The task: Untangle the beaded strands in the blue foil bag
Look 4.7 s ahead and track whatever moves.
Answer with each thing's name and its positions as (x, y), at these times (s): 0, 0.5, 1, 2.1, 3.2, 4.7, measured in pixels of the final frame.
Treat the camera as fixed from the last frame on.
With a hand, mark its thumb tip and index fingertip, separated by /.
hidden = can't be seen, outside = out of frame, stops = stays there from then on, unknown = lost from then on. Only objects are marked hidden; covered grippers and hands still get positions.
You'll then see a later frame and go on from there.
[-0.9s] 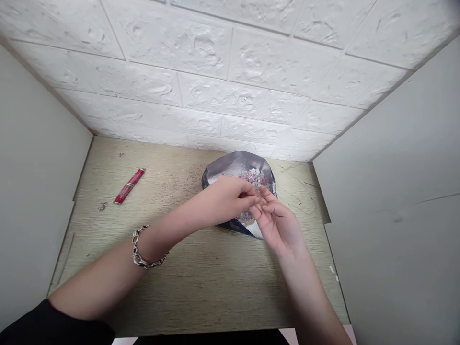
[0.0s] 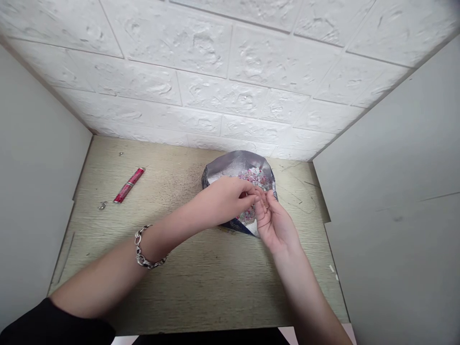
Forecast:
left hand: (258, 197)/(254, 209) (262, 196)/(257, 207) (266, 196)/(258, 209) (270, 198)/(260, 208) (271, 196)/(263, 208) (272, 191)/(264, 210)
right hand: (267, 189)/(267, 191) (275, 186)/(262, 199) (272, 189)/(260, 199) (275, 190)/(265, 193) (275, 188)/(263, 194) (269, 195)/(263, 190)

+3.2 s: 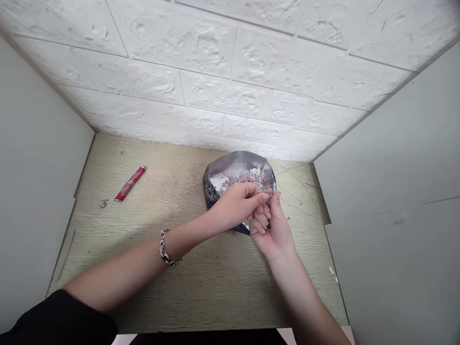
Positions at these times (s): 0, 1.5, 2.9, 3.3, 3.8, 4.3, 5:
thin beaded strand: (268, 205) (268, 195) (265, 205) (265, 206) (265, 202) stops
left hand: (272, 197)/(264, 208) (273, 192)/(265, 211) (263, 203)/(253, 214) stops
right hand: (276, 189)/(264, 194) (270, 195)/(264, 190) (282, 193)/(272, 185) (267, 198)/(272, 184) (268, 194)/(270, 179) stops

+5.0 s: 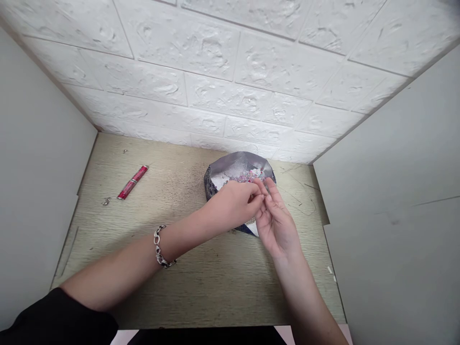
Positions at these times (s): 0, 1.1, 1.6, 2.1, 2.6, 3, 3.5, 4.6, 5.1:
thin beaded strand: (264, 199) (260, 201) (263, 201) (263, 201) (265, 194) (266, 197) (265, 195) (285, 202) (290, 201)
left hand: (262, 199)/(254, 210) (251, 203)/(251, 210) (254, 203)/(255, 207) unknown
right hand: (266, 195)/(269, 180) (260, 196)/(264, 179) (262, 196)/(266, 177) (265, 195)/(266, 180) (277, 191)/(276, 177) (265, 200)/(265, 194) (268, 200)/(264, 194) (309, 193)/(302, 195) (308, 194)/(302, 194)

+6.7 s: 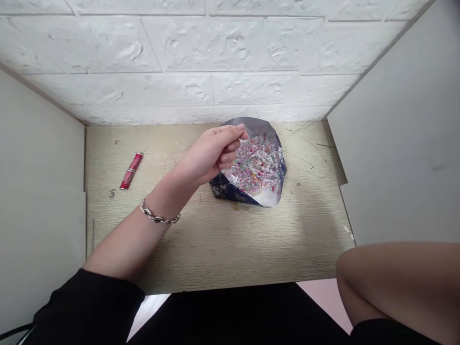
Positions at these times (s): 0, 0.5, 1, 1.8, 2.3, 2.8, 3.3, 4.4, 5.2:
thin beaded strand: (243, 137) (240, 137) (239, 135) (238, 134) (235, 130) (234, 134) stops
left hand: (246, 127)/(245, 141) (241, 128)/(239, 139) (240, 127)/(241, 136) (240, 128)/(241, 137) (236, 125)/(237, 135) (236, 125)/(238, 135) (237, 125)/(239, 136) (238, 127)/(240, 137) (240, 128)/(241, 138)

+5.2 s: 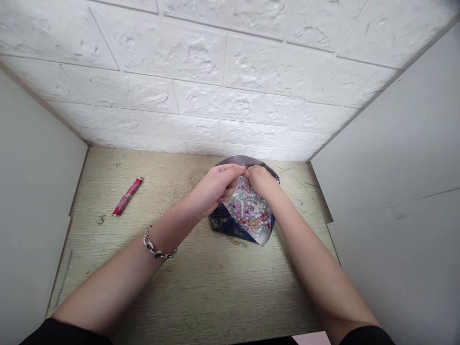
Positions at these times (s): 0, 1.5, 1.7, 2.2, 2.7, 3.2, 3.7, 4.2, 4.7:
thin beaded strand: (243, 174) (256, 192) (256, 192) (257, 191) (258, 193) (259, 193) stops
left hand: (246, 170)/(247, 177) (258, 197)/(258, 204) (258, 197)/(258, 204) (262, 194)/(261, 205) (261, 192)/(255, 202) (264, 193)/(258, 200) (262, 193)/(258, 199) (266, 194)/(261, 200) (266, 193)/(261, 202)
right hand: (249, 173)/(248, 178) (261, 190)/(259, 190) (262, 190)/(259, 189) (261, 191)/(259, 191) (262, 193)/(260, 194) (268, 190)/(260, 195) (269, 191)/(266, 188) stops

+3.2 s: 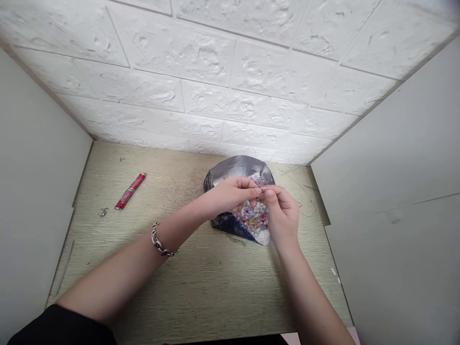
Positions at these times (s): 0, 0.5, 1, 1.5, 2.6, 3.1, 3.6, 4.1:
thin beaded strand: (261, 193) (261, 192) (264, 192) (264, 192) (264, 191) (265, 192) (267, 193) (278, 190)
left hand: (266, 192)/(259, 199) (263, 192)/(259, 198) (268, 193)/(262, 199) (267, 193)/(263, 201) (267, 191)/(262, 199) (268, 192)/(262, 201) (271, 205)/(277, 208) (266, 186)/(268, 202)
right hand: (269, 190)/(261, 194) (270, 190)/(267, 188) (270, 191)/(268, 187) (270, 189)/(268, 186) (267, 191)/(266, 186) (267, 191)/(262, 190) (267, 197)/(263, 193) (291, 186)/(280, 185)

